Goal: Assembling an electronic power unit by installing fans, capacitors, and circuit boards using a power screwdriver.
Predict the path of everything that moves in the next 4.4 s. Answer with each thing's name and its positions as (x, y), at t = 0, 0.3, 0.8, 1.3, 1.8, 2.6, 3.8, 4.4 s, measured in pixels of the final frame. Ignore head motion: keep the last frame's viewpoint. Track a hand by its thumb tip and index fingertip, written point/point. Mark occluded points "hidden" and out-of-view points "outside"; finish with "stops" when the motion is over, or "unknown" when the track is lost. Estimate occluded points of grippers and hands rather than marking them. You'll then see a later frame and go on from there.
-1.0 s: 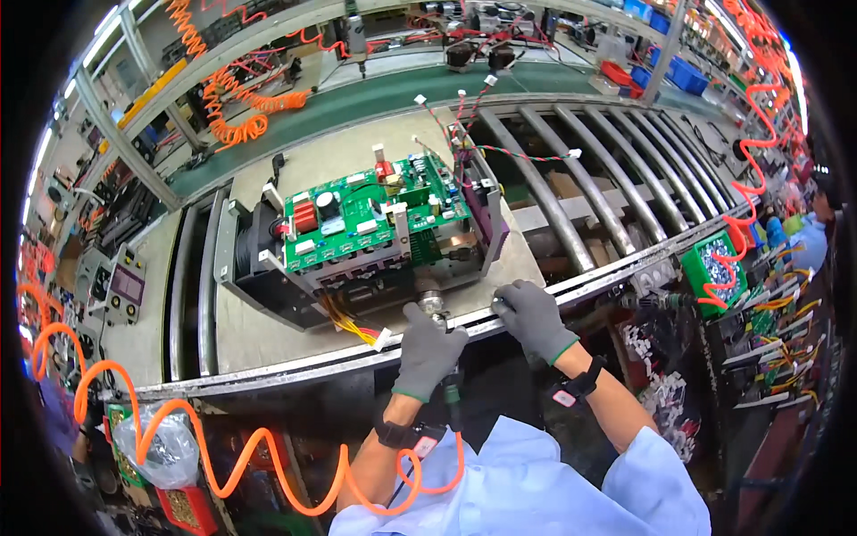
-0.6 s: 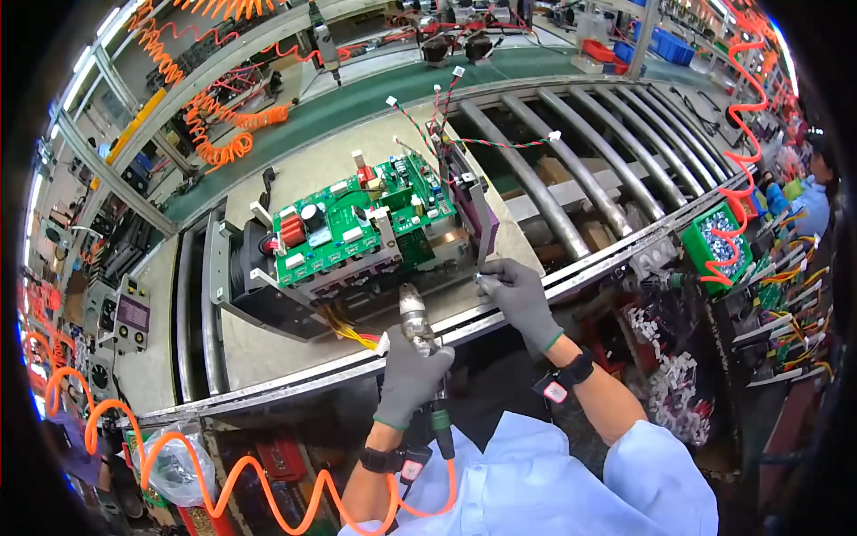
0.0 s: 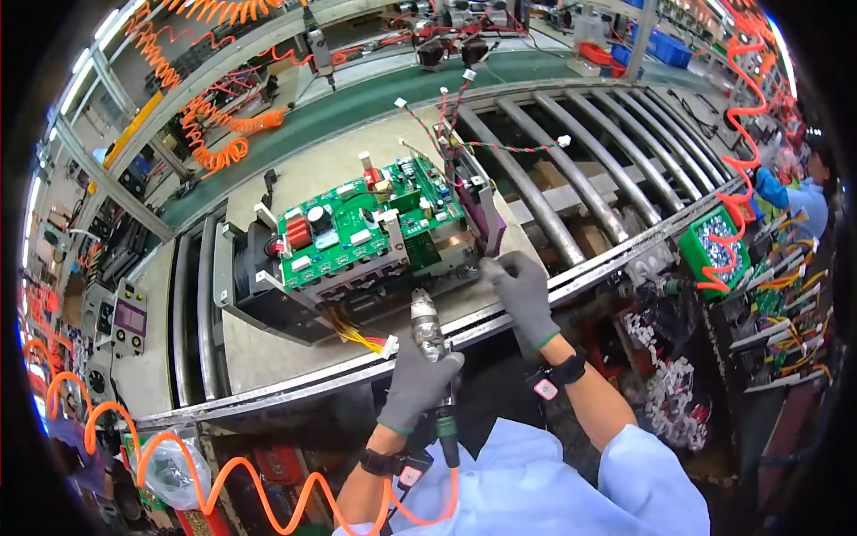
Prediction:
pneumatic screwdriver with orange coiled hose: (437, 366) (458, 340) (459, 316) (464, 316) (458, 319) (459, 327) (446, 356) (453, 357)
left hand: (458, 356)/(432, 341) (468, 315)/(432, 313) (461, 279)/(453, 300) (464, 278)/(450, 293) (464, 282)/(452, 307) (460, 285)/(451, 307) (461, 326)/(417, 321) (465, 331)/(428, 325)
right hand: (483, 263)/(495, 268) (477, 269)/(489, 230) (476, 277)/(483, 248) (478, 283)/(485, 253) (481, 283)/(484, 246) (485, 283)/(486, 240) (482, 281)/(486, 241) (491, 281)/(494, 233)

